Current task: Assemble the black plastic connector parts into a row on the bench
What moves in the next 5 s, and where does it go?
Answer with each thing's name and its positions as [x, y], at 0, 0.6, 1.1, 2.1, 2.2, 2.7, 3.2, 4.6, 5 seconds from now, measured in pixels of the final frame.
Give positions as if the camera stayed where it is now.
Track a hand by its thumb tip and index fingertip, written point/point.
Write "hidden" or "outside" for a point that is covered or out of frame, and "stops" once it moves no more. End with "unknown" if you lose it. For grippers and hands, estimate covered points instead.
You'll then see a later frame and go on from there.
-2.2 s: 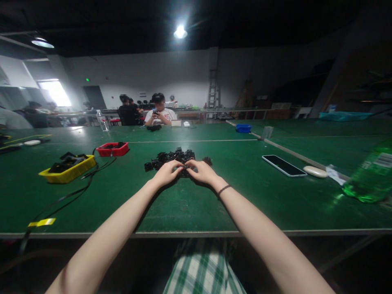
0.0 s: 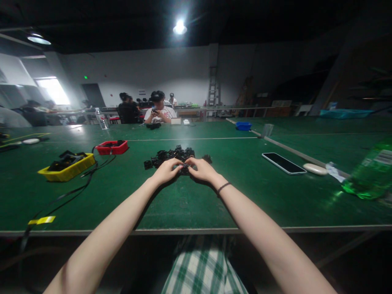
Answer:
black plastic connector: [184, 170] [184, 170] [185, 170] [184, 170] [184, 170] [184, 170] [185, 170] [195, 165] [200, 162]
right hand: [189, 169]/[184, 165] [189, 169]/[184, 165] [189, 169]/[184, 165] [188, 168]/[184, 166] [188, 168]/[184, 166] [188, 168]/[184, 166] [188, 167]/[184, 166] [190, 168]/[191, 166] [195, 165]/[197, 163]

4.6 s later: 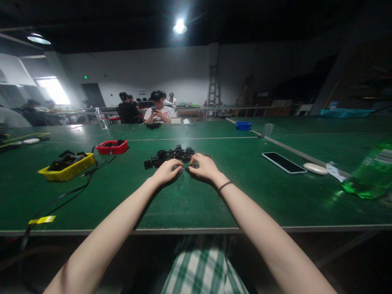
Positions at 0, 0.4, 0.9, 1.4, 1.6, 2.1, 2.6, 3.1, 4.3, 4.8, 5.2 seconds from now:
black plastic connector: [195, 165] [200, 162] [203, 160] [205, 159] [205, 159] stops
left hand: [182, 167]/[184, 168] [182, 167]/[184, 168] [182, 167]/[184, 168] [181, 167]/[184, 168] [181, 167]/[184, 168] [181, 167]/[184, 168] [181, 167]/[184, 168] [182, 167]/[183, 168] [181, 167]/[183, 167] [172, 163]/[173, 157] [164, 166]/[170, 157]
right hand: [190, 168]/[191, 166] [195, 164]/[197, 163] [199, 163]/[201, 162] [201, 163]/[203, 163] [201, 162]/[204, 163] [203, 161]/[206, 160] [206, 158]/[209, 158] [207, 161]/[208, 155] stops

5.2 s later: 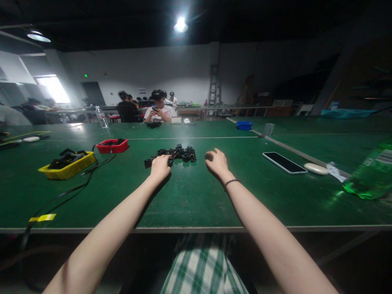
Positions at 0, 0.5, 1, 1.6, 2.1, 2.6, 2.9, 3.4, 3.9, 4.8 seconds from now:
left hand: [165, 165]/[170, 157] [167, 165]/[171, 163] [172, 165]/[172, 165] [174, 166]/[173, 166] [174, 166]/[173, 165] [174, 166]/[173, 165] [174, 166]/[173, 158] stops
right hand: [208, 160]/[206, 154] [195, 166]/[190, 158] [186, 169]/[183, 164] [184, 169]/[182, 164] [184, 170]/[182, 159] [184, 169]/[183, 157] [184, 168]/[183, 157] [185, 169]/[181, 159] [185, 170]/[182, 161] [186, 171]/[182, 163]

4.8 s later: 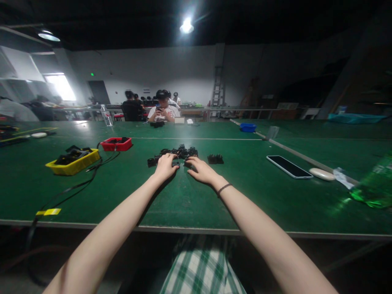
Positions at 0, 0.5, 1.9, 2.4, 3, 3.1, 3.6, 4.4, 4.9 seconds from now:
left hand: [177, 167]/[177, 157] [179, 168]/[181, 156] [180, 168]/[182, 157] [181, 168]/[182, 158] [180, 168]/[182, 158] [180, 168]/[183, 158] [179, 167]/[183, 158] [181, 169]/[186, 158] [181, 169]/[186, 157]

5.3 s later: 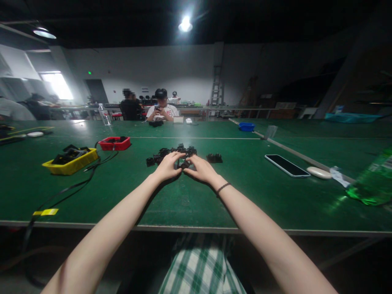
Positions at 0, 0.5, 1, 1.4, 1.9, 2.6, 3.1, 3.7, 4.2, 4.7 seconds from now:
right hand: [184, 170]/[185, 163] [185, 170]/[185, 163] [185, 169]/[186, 163] [185, 169]/[186, 162] [189, 164]/[186, 162] stops

